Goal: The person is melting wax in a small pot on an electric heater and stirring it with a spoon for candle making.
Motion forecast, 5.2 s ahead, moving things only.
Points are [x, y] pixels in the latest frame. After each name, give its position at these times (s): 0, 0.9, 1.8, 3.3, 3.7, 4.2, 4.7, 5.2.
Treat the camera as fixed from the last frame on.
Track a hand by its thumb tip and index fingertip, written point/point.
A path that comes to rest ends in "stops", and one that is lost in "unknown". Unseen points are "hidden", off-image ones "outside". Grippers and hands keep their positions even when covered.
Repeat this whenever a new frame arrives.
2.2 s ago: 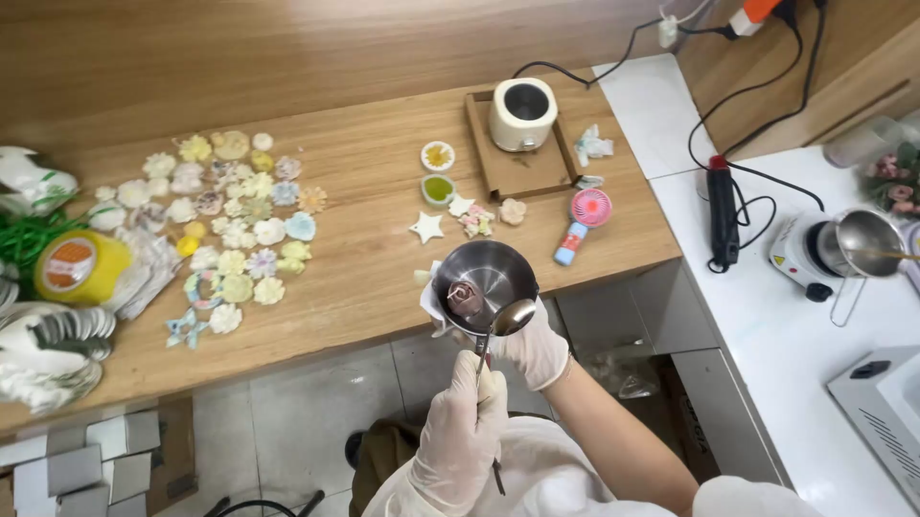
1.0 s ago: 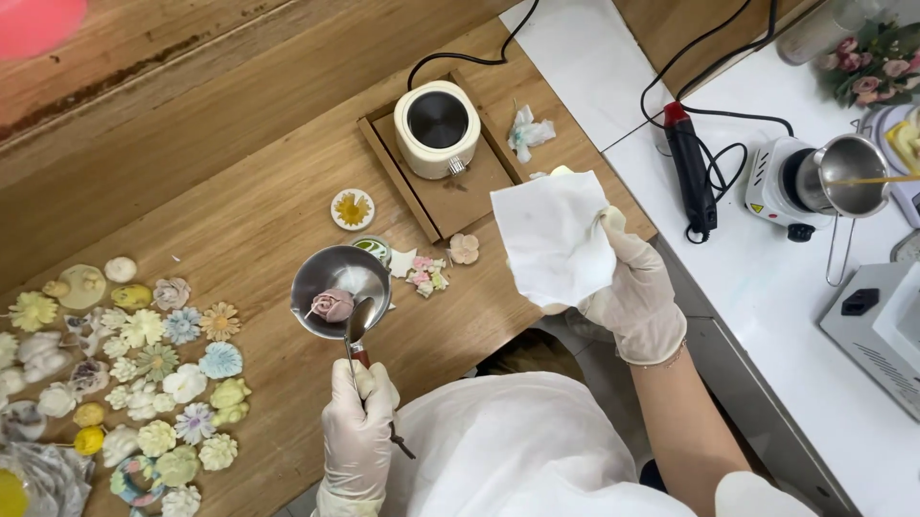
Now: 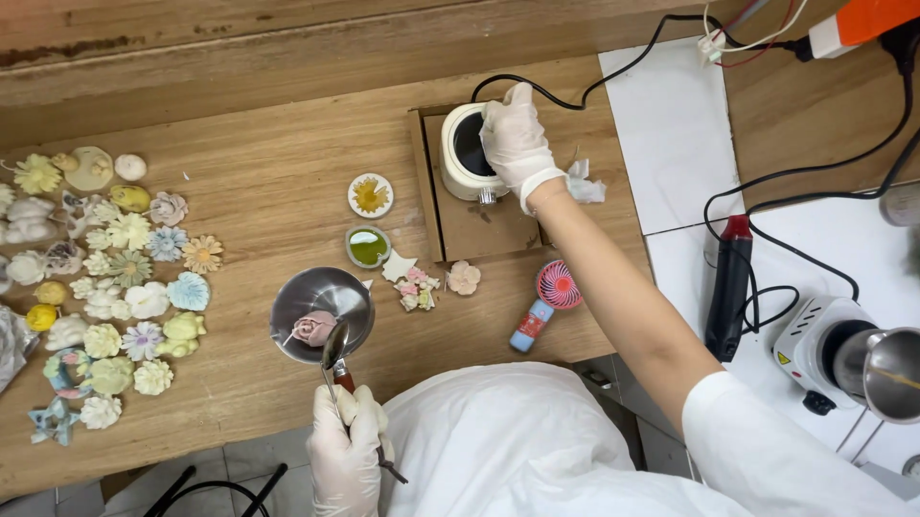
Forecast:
small steel pot with wooden handle: [322, 314] [318, 322] [317, 325] [352, 294] [327, 308] [338, 304] [342, 297] [390, 270]
metal spoon: [331, 359] [330, 363] [329, 365] [364, 341] [342, 353] [354, 355] [356, 352] [400, 325]
pink wax rose: [315, 329] [309, 336] [308, 340] [343, 307] [320, 319] [327, 315] [331, 308] [375, 279]
white paper tissue: hidden [477, 154] [550, 150] [476, 134] [504, 129] [516, 166] [488, 165] [593, 225]
left hand: [366, 393]/[353, 417] [360, 401]/[348, 422] [360, 403]/[349, 424] [410, 371]/[384, 394] [385, 383]/[363, 405] [392, 385]/[370, 409] [392, 381]/[370, 405] [422, 357]/[397, 380]
right hand: [491, 121]/[492, 119] [468, 152]/[469, 160] [556, 164]/[550, 148] [473, 137]/[486, 140] [515, 145]/[502, 139] [519, 173]/[511, 180] [480, 161]/[477, 152] [622, 221]/[604, 216]

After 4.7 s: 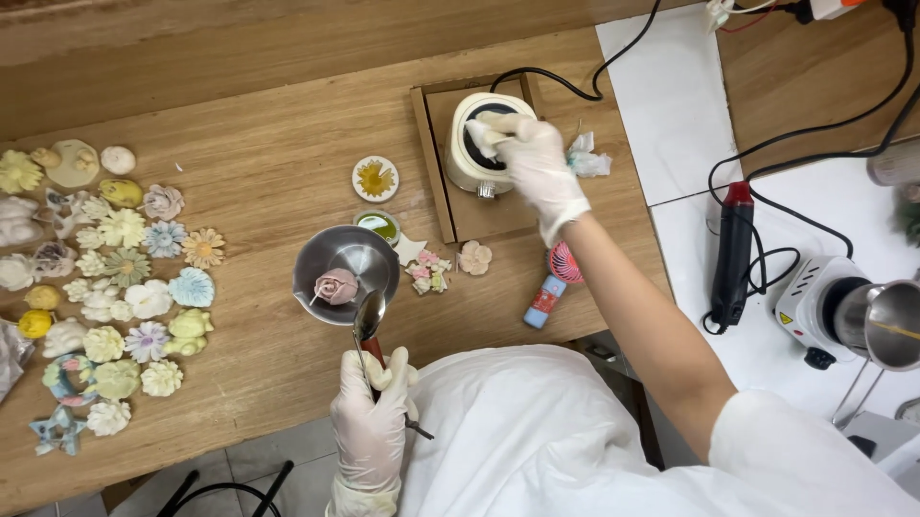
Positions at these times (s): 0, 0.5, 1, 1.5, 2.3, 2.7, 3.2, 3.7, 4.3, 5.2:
small steel pot with wooden handle: [346, 274] [395, 245] [488, 130] [499, 128] [500, 127] [500, 127] [501, 112] [513, 116] stops
metal spoon: [365, 329] [409, 300] [491, 164] [509, 159] [420, 151] [430, 152] [431, 149] [418, 173] [337, 313] [347, 372]
pink wax rose: [336, 286] [384, 253] [476, 139] [487, 137] [494, 131] stops
white paper tissue: [484, 136] [603, 191] [608, 269] [608, 262] [519, 265] [478, 238] [549, 194] [616, 224] stops
left hand: [403, 357]/[383, 381] [433, 330]/[409, 354] [495, 212]/[469, 223] [514, 199]/[503, 199] [430, 167]/[439, 158] [438, 167]/[445, 162] [441, 162]/[446, 160] [430, 187]/[433, 183] [347, 327]/[379, 317] [358, 380]/[390, 368]
right hand: [480, 131]/[476, 122] [630, 183]/[612, 180] [633, 264]/[626, 261] [635, 255]/[625, 250] [532, 249]/[555, 197] [505, 232]/[540, 177] [561, 195]/[564, 173] [555, 187]/[552, 188] [485, 179]/[497, 198] [523, 181]/[509, 183]

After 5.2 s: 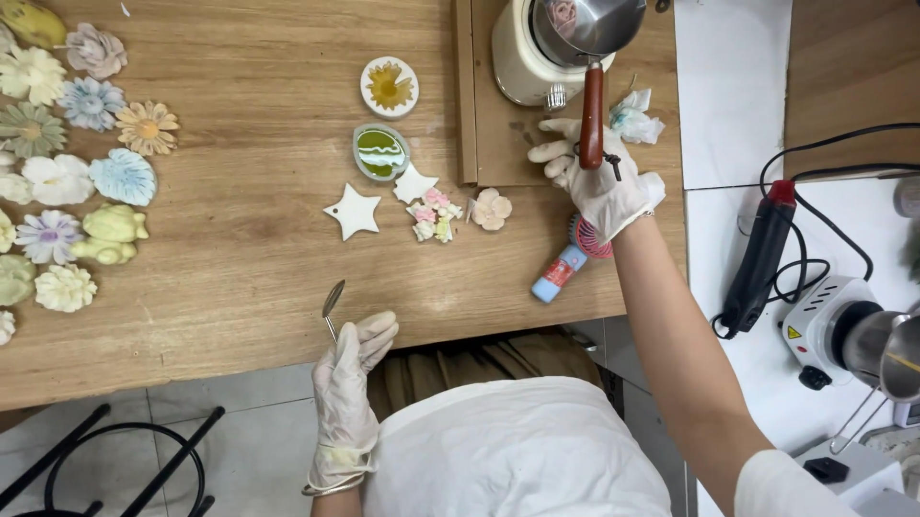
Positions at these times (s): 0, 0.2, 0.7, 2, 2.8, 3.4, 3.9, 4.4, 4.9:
small steel pot with wooden handle: [589, 17] [589, 17] [589, 17] [589, 17] [589, 17] [589, 17] [597, 29] [604, 38] [594, 33]
metal spoon: [329, 313] [330, 322] [319, 328] [342, 305] [373, 269] [688, 146] [596, 45] [667, 8] [658, 19]
pink wax rose: [562, 16] [562, 16] [562, 16] [562, 16] [562, 16] [562, 16] [597, 15] [633, 32] [631, 26]
left hand: [343, 324]/[380, 317] [344, 333]/[379, 325] [337, 345]/[368, 339] [356, 325]/[388, 324] [391, 284]/[428, 314] [655, 225]/[686, 228] [593, 138]/[566, 144] [580, 144]/[584, 171] [581, 146]/[576, 173]
right hand: [573, 120]/[553, 123] [580, 96]/[542, 118] [571, 87]/[552, 103] [638, 115]/[559, 149] [662, 177]/[660, 159] [716, 237]/[694, 202] [617, 60]/[605, 66] [692, 25]/[678, 17] [680, 37]/[671, 27]

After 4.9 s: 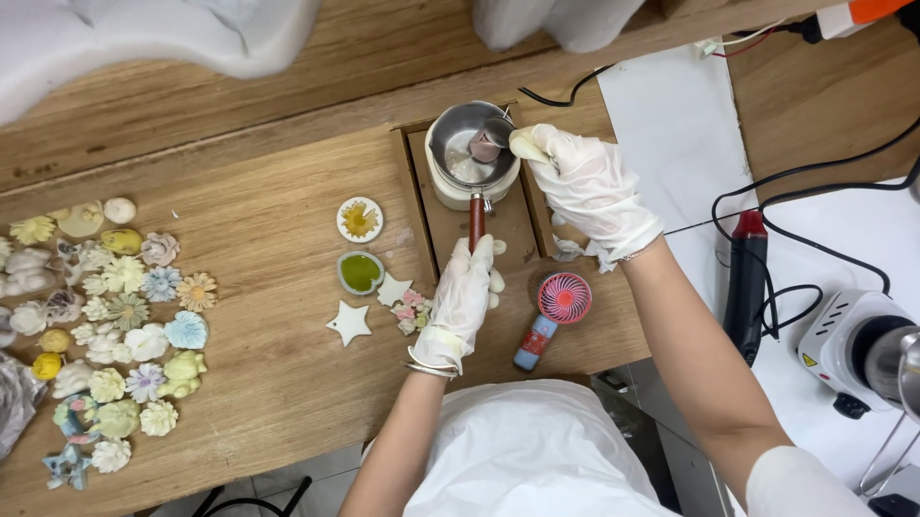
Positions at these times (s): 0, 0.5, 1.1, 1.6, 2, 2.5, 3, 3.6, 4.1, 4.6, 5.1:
metal spoon: [503, 138] [506, 133] [499, 134] [500, 138] [500, 137] [499, 136] [497, 136] [508, 121] [487, 154] [470, 144] [497, 139]
pink wax rose: [484, 146] [485, 148] [484, 151] [483, 152] [482, 153] [481, 153] [481, 154] [483, 148] [465, 136] [463, 164] [469, 169]
right hand: [524, 149]/[519, 139] [521, 141]/[520, 136] [520, 142]/[514, 138] [519, 136]/[513, 136] [525, 136]/[511, 148] [526, 133]/[509, 148] [523, 133]/[510, 150] [528, 132]/[514, 125] [508, 149]/[505, 146] [496, 149]/[478, 137] [516, 134]/[517, 135]

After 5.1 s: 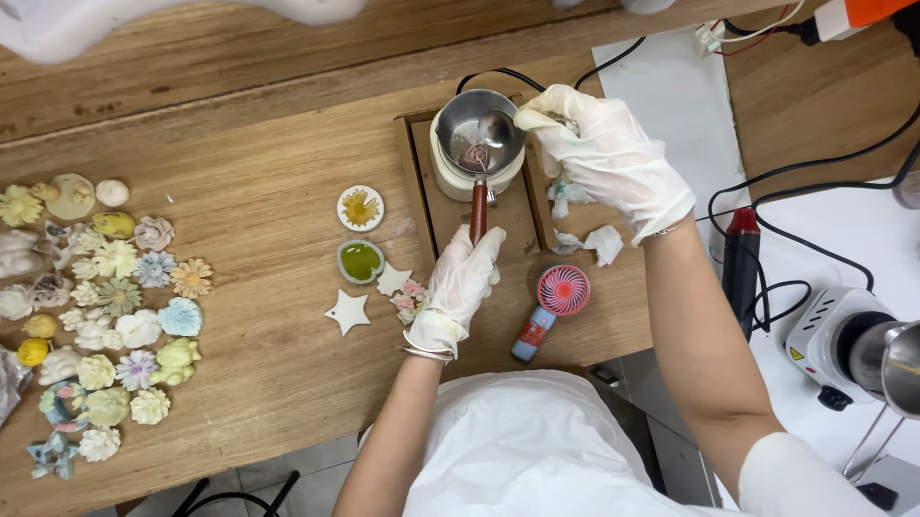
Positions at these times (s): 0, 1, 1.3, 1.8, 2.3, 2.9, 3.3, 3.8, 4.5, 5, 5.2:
metal spoon: [506, 126] [478, 136] [483, 141] [483, 131] [483, 127] [477, 126] stops
pink wax rose: [476, 157] [461, 150] [466, 132] [470, 130] [468, 132] [465, 135] stops
right hand: [526, 121]/[525, 123] [494, 136]/[494, 138] [498, 141]/[494, 137] [496, 133]/[495, 113] [508, 130]/[505, 143] [498, 123]/[494, 137] [501, 122]/[493, 139] [492, 116]/[487, 137] [489, 101]/[491, 128] stops

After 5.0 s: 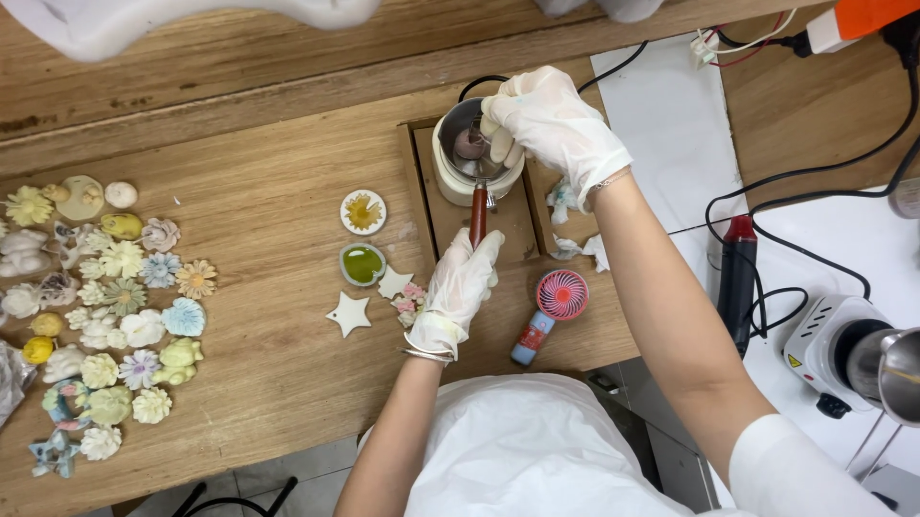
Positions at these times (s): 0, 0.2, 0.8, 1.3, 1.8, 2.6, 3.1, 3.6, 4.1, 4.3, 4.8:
metal spoon: [479, 134] [478, 133] [496, 113] [496, 114] [493, 133] [496, 131] [502, 143] [493, 132] [484, 138] [491, 138] [502, 143]
pink wax rose: [469, 144] [468, 143] [471, 140] [471, 140] [467, 151] [465, 153] [469, 153] [469, 153] [488, 160] [483, 161] [465, 155]
right hand: [493, 110]/[493, 134] [494, 108]/[493, 131] [530, 93]/[515, 118] [539, 109]/[529, 118] [529, 141]/[518, 154] [519, 139]/[513, 153] [523, 137]/[523, 150] [505, 101]/[488, 112] [512, 128]/[496, 137] [522, 127]/[505, 136] [531, 125]/[511, 138]

